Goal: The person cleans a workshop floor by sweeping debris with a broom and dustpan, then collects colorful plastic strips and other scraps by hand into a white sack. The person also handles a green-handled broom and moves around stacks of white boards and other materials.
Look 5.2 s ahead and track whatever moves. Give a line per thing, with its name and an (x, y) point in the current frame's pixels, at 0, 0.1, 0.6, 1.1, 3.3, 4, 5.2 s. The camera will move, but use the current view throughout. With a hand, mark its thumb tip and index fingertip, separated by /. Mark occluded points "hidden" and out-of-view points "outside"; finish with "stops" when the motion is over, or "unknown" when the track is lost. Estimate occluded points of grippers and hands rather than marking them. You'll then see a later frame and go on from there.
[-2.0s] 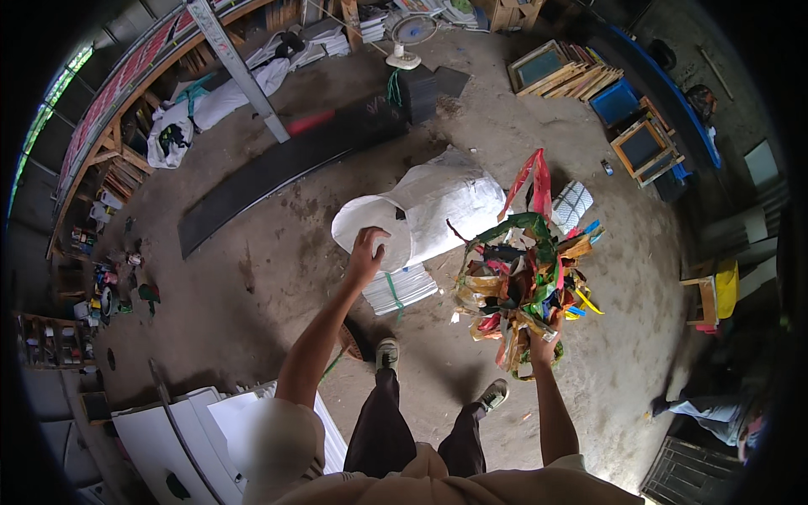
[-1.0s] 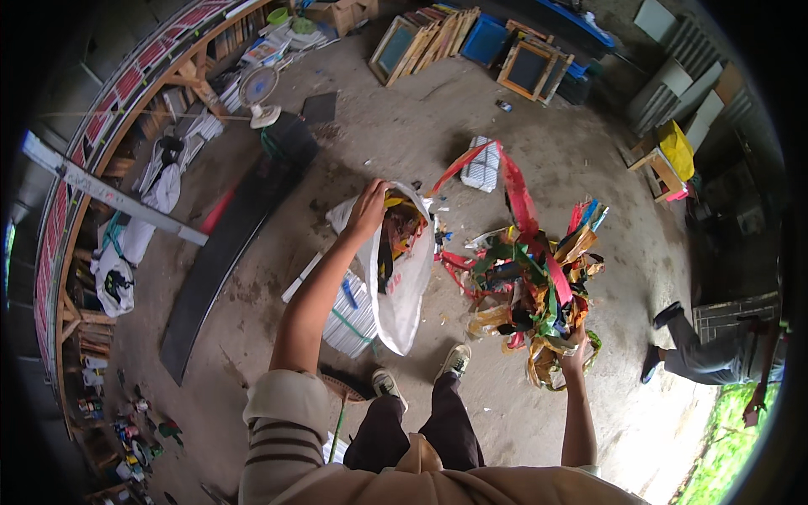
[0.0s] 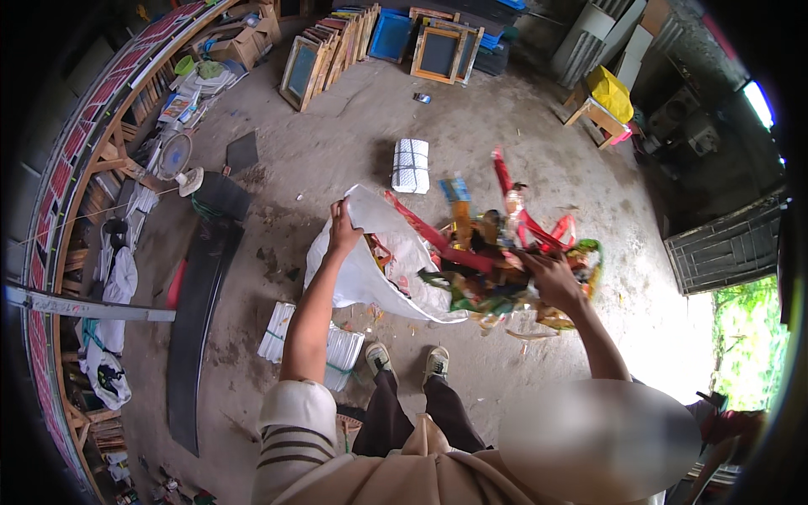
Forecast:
white woven sack: (372, 263) (365, 262) (347, 288) (366, 286) (307, 262) (305, 293) (310, 299)
bundle of green, brown and red scraps: (505, 271) (465, 259) (378, 267) (377, 272) (262, 269) hidden hidden
left hand: (359, 229)/(349, 196) (362, 233)/(355, 199) (329, 259)/(325, 221) (336, 258)/(326, 224) (283, 315)/(259, 300) (279, 337)/(264, 347) (407, 283)/(389, 278)
right hand: (534, 287)/(516, 249) (490, 273)/(473, 244) (355, 281)/(352, 249) (420, 248)/(424, 232) (273, 185)/(277, 185) (330, 275)/(325, 266) (489, 240)/(500, 228)

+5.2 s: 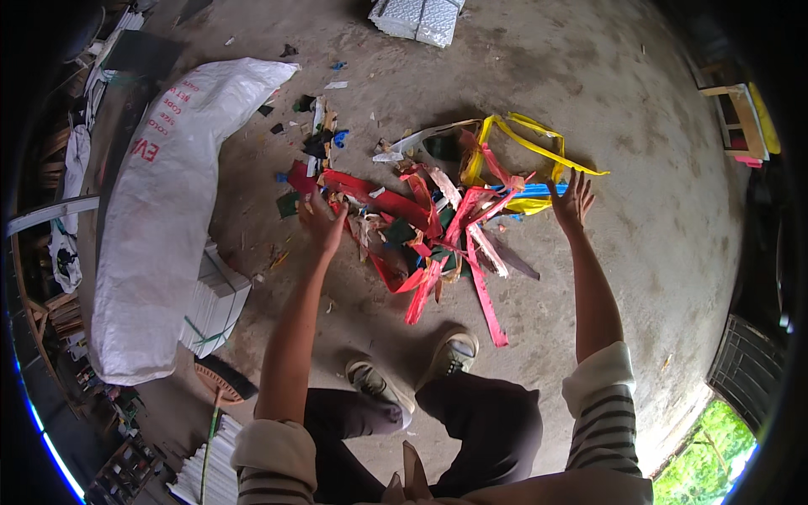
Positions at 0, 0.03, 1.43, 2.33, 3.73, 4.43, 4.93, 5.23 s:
bundle of red, yellow and blue strips: (448, 215) (448, 215) (458, 205) (509, 146) (429, 126) (431, 131) (417, 111) (341, 73)
left hand: (348, 206)/(315, 187) (346, 198)/(313, 180) (422, 213)/(438, 205) (334, 191)/(313, 177) (384, 122)/(410, 119) (400, 143)/(394, 140) (395, 127)/(409, 123) (319, 119)/(335, 100)
right hand: (549, 184)/(577, 171) (550, 177)/(578, 166) (443, 230)/(490, 199) (511, 146)/(545, 114) (413, 130)/(443, 92) (423, 133)/(443, 99) (396, 126)/(440, 74) (329, 90)/(366, 23)

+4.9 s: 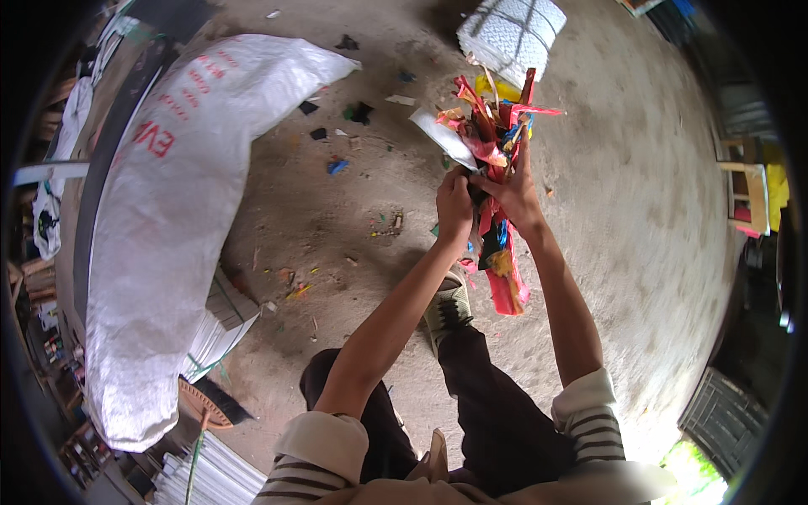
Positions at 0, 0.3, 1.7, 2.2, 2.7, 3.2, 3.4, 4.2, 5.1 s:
white woven sack: (177, 215) (177, 215) (171, 237) (167, 239) (150, 279) (166, 165) (183, 155) (158, 155) (181, 190)
bundle of red, yellow and blue strips: (492, 164) (440, 67) hidden hidden hidden hidden hidden hidden hidden
left hand: (466, 177)/(480, 174) (422, 168)/(442, 146) (119, 364)/(108, 353) (109, 356)/(103, 345) unknown
right hand: (472, 178)/(527, 129) (450, 136)/(517, 64) unknown

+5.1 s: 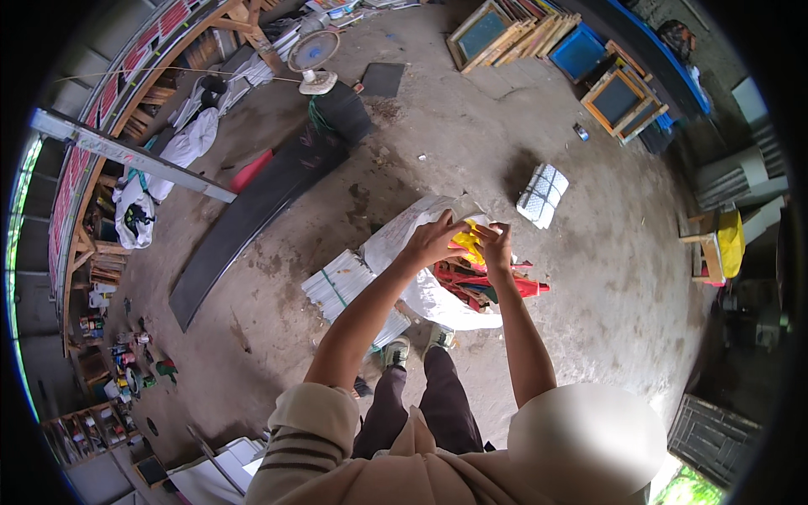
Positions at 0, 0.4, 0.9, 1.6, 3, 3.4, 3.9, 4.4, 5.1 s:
white woven sack: (436, 265) (440, 277) (452, 283) (436, 266) (461, 31) (473, 22) (473, 77) (411, 188) (411, 188)
bundle of red, yellow and blue strips: (477, 268) (479, 293) (479, 293) (455, 270) (431, 21) (476, 23) hidden hidden hidden
left hand: (462, 246)/(466, 226) (460, 262)/(461, 246) (444, 259)/(440, 253) (388, 221)/(397, 208) (398, 33)/(390, 15) (428, 54)/(418, 44) (453, 107)/(444, 106) (469, 226)/(458, 224) (540, 376)/(530, 379)
right hand: (484, 237)/(487, 225) (483, 266)/(497, 253) (515, 276)/(527, 265) (501, 293)/(487, 302) (526, 13)/(511, 5) (513, 6)/outside (477, 93)/(469, 90) (490, 116)/(484, 117) (469, 279)/(470, 286)

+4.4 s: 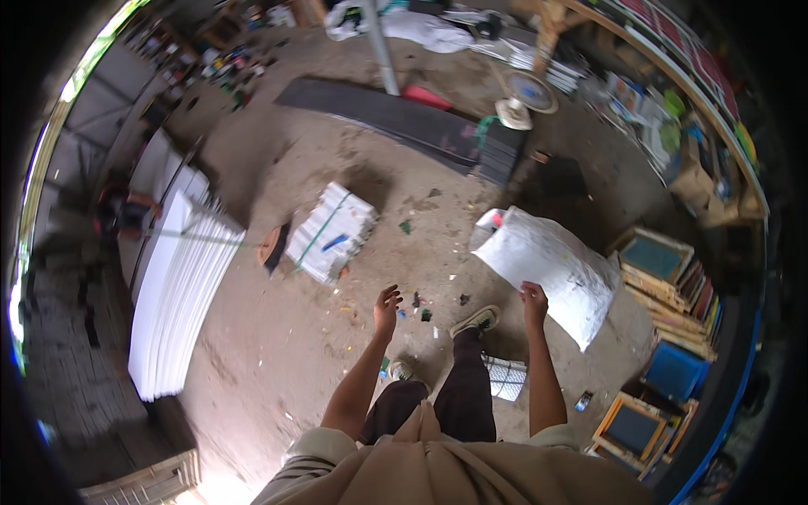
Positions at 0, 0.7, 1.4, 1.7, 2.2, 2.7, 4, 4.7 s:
green-handled broom: (208, 240) (208, 240) (208, 240) (208, 240) (208, 238) (260, 251) (371, 296) (392, 276)
left hand: (395, 296)/(396, 286) (295, 399)/(292, 391) (186, 280)/(185, 275) (162, 240)/(161, 241) (155, 231)/(161, 227) (188, 226)/(195, 224) (264, 245)/(270, 243) (324, 246)/(326, 235)
right hand: (525, 287)/(524, 282) (355, 312)/(349, 315) (229, 223)/(228, 225) (184, 221)/(186, 222) (170, 223)/(175, 231) (211, 248)/(213, 249) (297, 322)/(311, 321) (344, 264)/(363, 271)

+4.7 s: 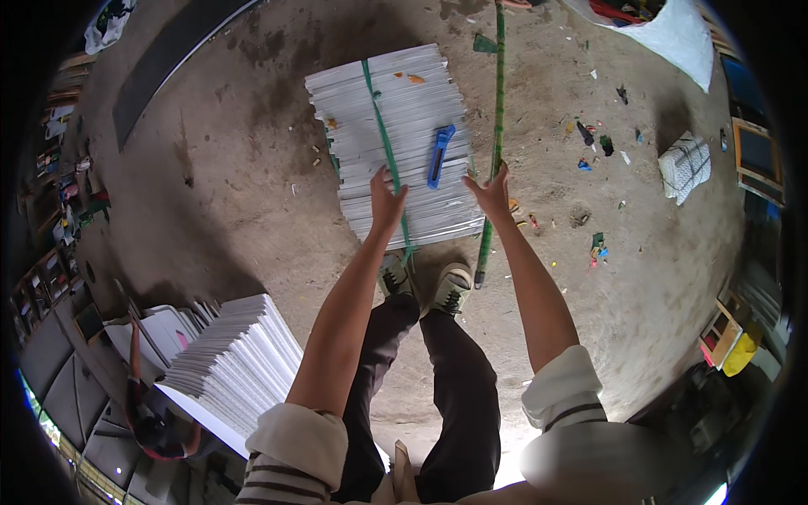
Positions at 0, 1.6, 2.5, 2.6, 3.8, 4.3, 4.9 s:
green-handled broom: (497, 133) (446, 145) (451, 138) (478, 142) (525, 137) (552, 13) (588, 21)
stack of white strips tied with green string: (394, 145) (311, 251) (315, 244) stops
left hand: (406, 187)/(387, 169) (333, 267)/(317, 260) (303, 297)/(287, 283) (304, 297)/(288, 283) (311, 275)/(306, 256) (317, 273)/(313, 256) (377, 191)/(373, 173)
right hand: (463, 177)/(501, 159) (408, 218)/(431, 197) (530, 205)/(506, 165) (568, 225)/(548, 184) (645, 278)/(639, 236) (598, 40)/(596, 26) (685, 74)/(674, 51)

